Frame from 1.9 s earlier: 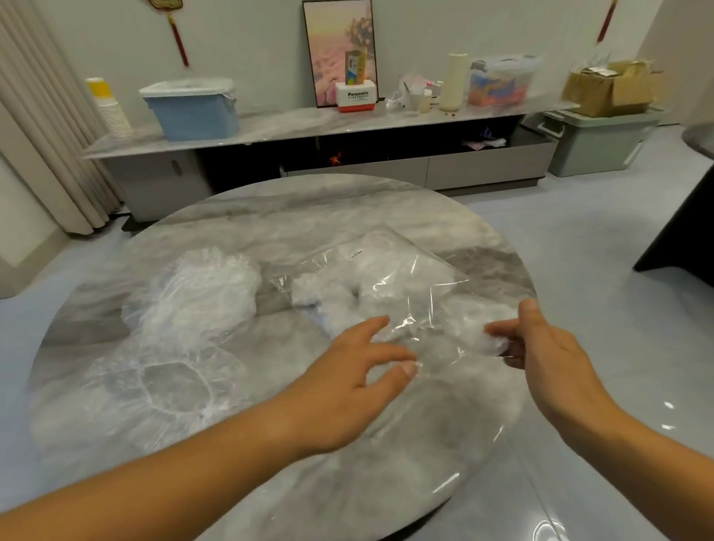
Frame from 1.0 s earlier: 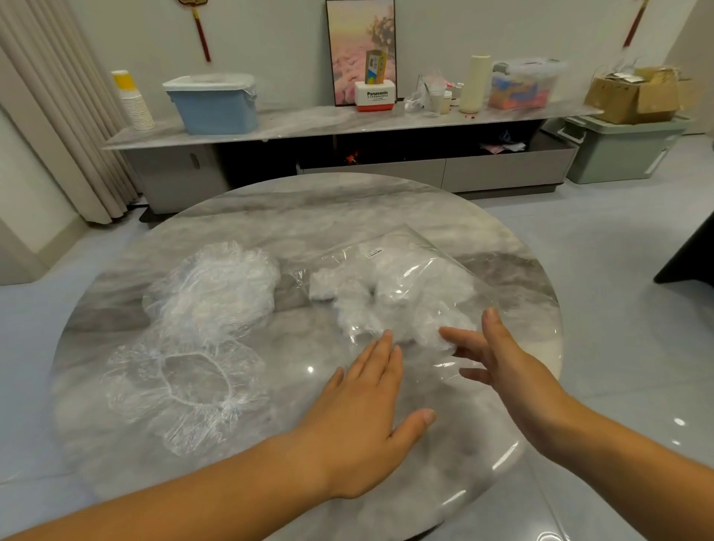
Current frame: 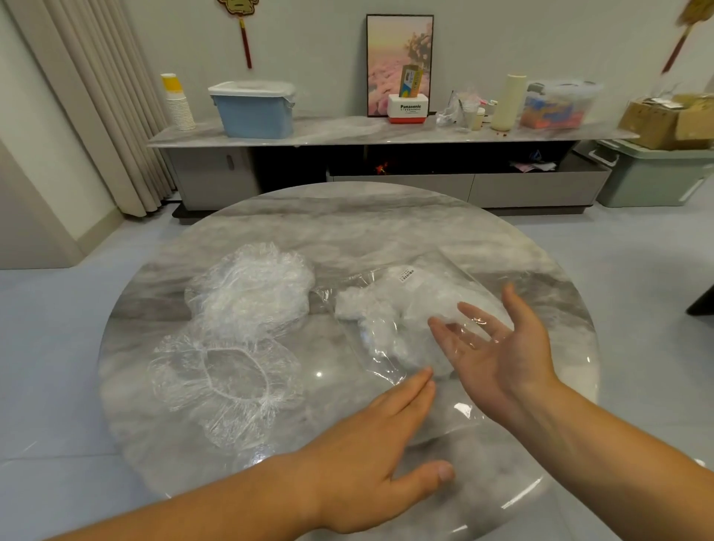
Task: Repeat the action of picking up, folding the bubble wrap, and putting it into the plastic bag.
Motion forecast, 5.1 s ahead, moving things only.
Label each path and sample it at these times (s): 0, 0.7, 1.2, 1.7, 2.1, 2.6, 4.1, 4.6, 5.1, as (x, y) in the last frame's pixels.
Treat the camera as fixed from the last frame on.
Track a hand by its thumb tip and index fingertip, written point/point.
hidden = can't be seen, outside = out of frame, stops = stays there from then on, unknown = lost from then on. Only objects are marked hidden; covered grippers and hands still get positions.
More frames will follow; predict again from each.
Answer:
clear elastic-edged plastic wrap: (228, 382) (228, 382) (228, 382) (222, 378) (266, 396) (311, 382) (300, 394) (304, 409) (311, 396)
left hand: (454, 470)/(440, 374) (440, 466)/(431, 374) (447, 453)/(444, 378) (262, 449)/(250, 444) (281, 514)/(297, 475) (303, 464)/(305, 431) (287, 403)/(274, 398) (283, 402)/(261, 398) (301, 402)/(270, 353)
right hand: (500, 283)/(453, 306) (506, 274)/(448, 293) (511, 340)/(478, 366) (301, 430)/(293, 430) (313, 468)/(312, 448) (351, 484)/(342, 471) (324, 462)/(315, 419) (337, 496)/(327, 446) (322, 360)/(317, 373)

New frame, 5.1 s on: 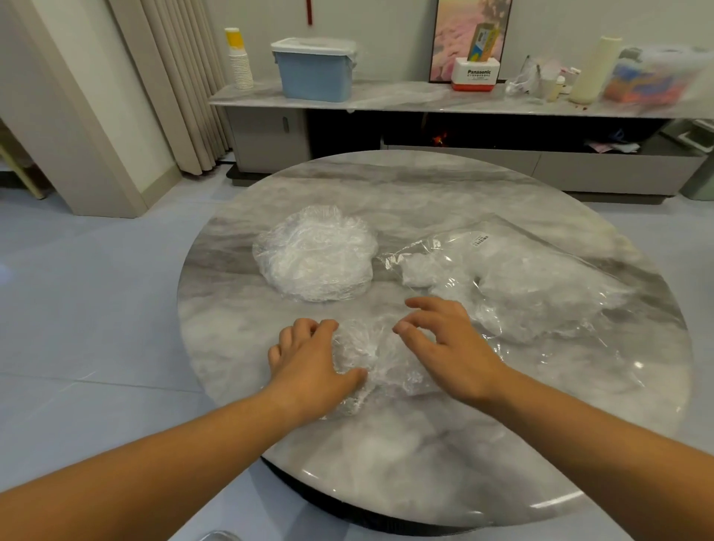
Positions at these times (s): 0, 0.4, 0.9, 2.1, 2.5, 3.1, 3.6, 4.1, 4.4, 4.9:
clear elastic-edged plastic wrap: (377, 359) (377, 373) (357, 382) (366, 394) (375, 396) (398, 385) (396, 407) (406, 363) (416, 390) (411, 381)
left hand: (370, 363)/(338, 313) (368, 373)/(339, 313) (366, 385)/(340, 317) (369, 376)/(336, 380) (383, 366)/(364, 378) (374, 392)/(391, 363) (411, 394)/(390, 372) (408, 359)/(411, 349) (413, 389)/(423, 366) (419, 345)/(429, 367)
right hand: (397, 325)/(388, 337) (385, 309)/(377, 341) (381, 415)/(361, 396) (382, 453)/(371, 421) (382, 451)/(371, 426) (414, 452)/(395, 420) (425, 474)/(400, 438) (449, 356)/(424, 354) (466, 352)/(425, 367) (443, 408)/(413, 385)

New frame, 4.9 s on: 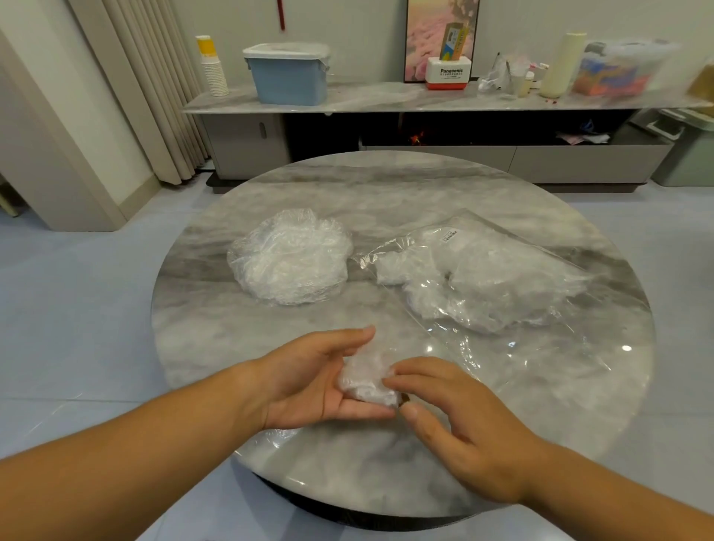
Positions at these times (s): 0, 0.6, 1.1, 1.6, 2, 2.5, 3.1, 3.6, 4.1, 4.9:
clear plastic bag: (483, 281) (483, 281) (483, 281) (483, 281) (484, 280) (463, 291) (462, 291) (448, 285) (462, 285) (478, 283)
clear elastic-edged plastic wrap: (370, 377) (376, 354) (478, 339) (583, 333) (540, 298) hidden hidden hidden hidden hidden
left hand: (384, 341)/(398, 362) (381, 350)/(385, 328) (478, 333)/(483, 309) (574, 376)/(563, 344) (552, 398)/(532, 316) (544, 421)/(528, 337) (526, 418)/(512, 332) (516, 408)/(505, 327) (505, 413)/(498, 330) (349, 297)/(351, 273)
right hand: (405, 401)/(380, 381) (412, 372)/(397, 344) (532, 322)/(488, 333) (657, 307)/(585, 338) (619, 279)/(540, 288) (598, 231)/(512, 257) (582, 255)/(527, 276) (576, 218)/(494, 249) (582, 259)/(528, 272) (432, 293)/(419, 311)

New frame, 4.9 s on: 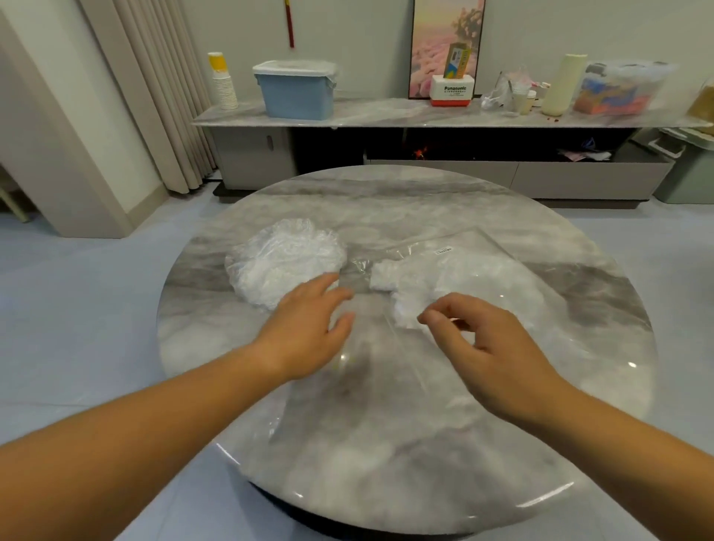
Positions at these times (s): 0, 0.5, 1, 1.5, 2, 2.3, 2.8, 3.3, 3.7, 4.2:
clear elastic-edged plastic wrap: hidden hidden (288, 278) (316, 367) (325, 381) (329, 388) (340, 376) (345, 372) (364, 373) (382, 375)
crinkled clear plastic wrap: hidden hidden hidden (285, 368) (292, 379) (295, 383) (299, 362) (278, 333) (279, 321) (279, 321)
left hand: (350, 311)/(353, 287) (305, 308)/(290, 324) (302, 304)/(295, 273) (321, 479)/(346, 431) (268, 341)/(268, 345) (295, 335)/(308, 354) (278, 302)/(294, 312) (255, 312)/(239, 269) (343, 469)/(341, 424) (338, 398)/(338, 408)
right hand: (431, 310)/(418, 327) (388, 398)/(387, 374) (387, 385)/(393, 360) (369, 461)/(357, 431) (377, 461)/(362, 423) (381, 472)/(363, 436) (383, 467)/(367, 423) (389, 450)/(377, 426) (403, 441)/(388, 414) (413, 433)/(397, 404)

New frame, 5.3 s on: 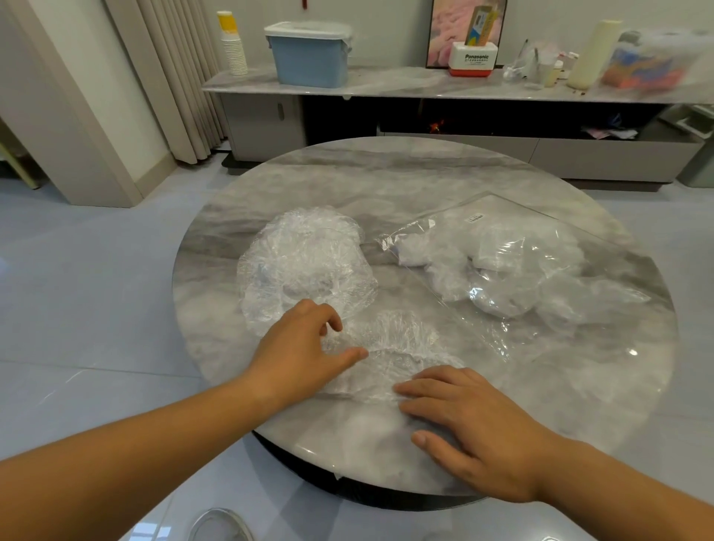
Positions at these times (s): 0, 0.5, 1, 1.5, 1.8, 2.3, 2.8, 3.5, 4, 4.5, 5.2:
clear elastic-edged plastic wrap: (388, 355) (386, 353) (373, 359) (382, 371) (370, 374) (354, 377) (360, 374) (413, 359) (416, 357) (418, 375) (404, 347)
left hand: (367, 349)/(342, 331) (371, 359)/(349, 309) (362, 350)/(339, 310) (357, 359)/(365, 333) (361, 353)/(324, 348) (359, 358)/(335, 357) (361, 346)/(333, 353) (387, 346)/(395, 354) (398, 332)/(400, 345) (434, 356)/(409, 333) (406, 351)/(407, 341)
right hand: (413, 432)/(392, 405) (395, 307)/(398, 332) (386, 343)/(375, 343) (398, 442)/(377, 392) (392, 441)/(376, 409) (377, 419)/(364, 393) (376, 433)/(357, 393) (416, 441)/(394, 409) (415, 433)/(407, 396) (430, 458)/(415, 416) (467, 352)/(432, 343)

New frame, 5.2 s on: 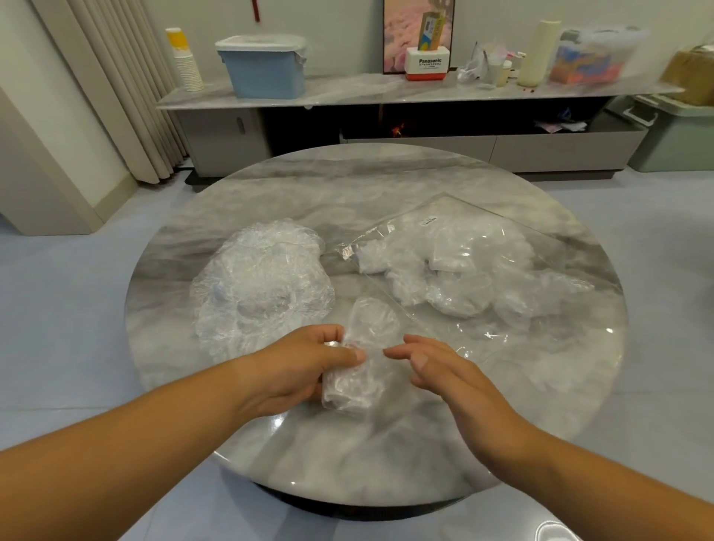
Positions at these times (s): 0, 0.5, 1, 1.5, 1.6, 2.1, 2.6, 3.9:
clear plastic bag: (460, 269) (460, 269) (460, 269) (460, 269) (460, 269) (460, 269) (467, 271) (436, 289)
clear elastic-edged plastic wrap: (363, 357) (361, 402) (347, 405) (406, 336) (423, 333) (563, 305) (545, 327) hidden
left hand: (363, 362)/(367, 351) (362, 384)/(380, 373) (368, 376)/(373, 377) (412, 327)/(417, 297) (430, 322)/(435, 295) (530, 348)/(514, 317) (530, 388)/(508, 335) (486, 423)/(471, 338)
right hand: (412, 360)/(381, 353) (398, 380)/(370, 372) (377, 465)/(355, 399) (450, 332)/(422, 338) (474, 325)/(445, 335) (647, 282)/(582, 312) (619, 286)/(560, 330) (531, 239)/(478, 272)

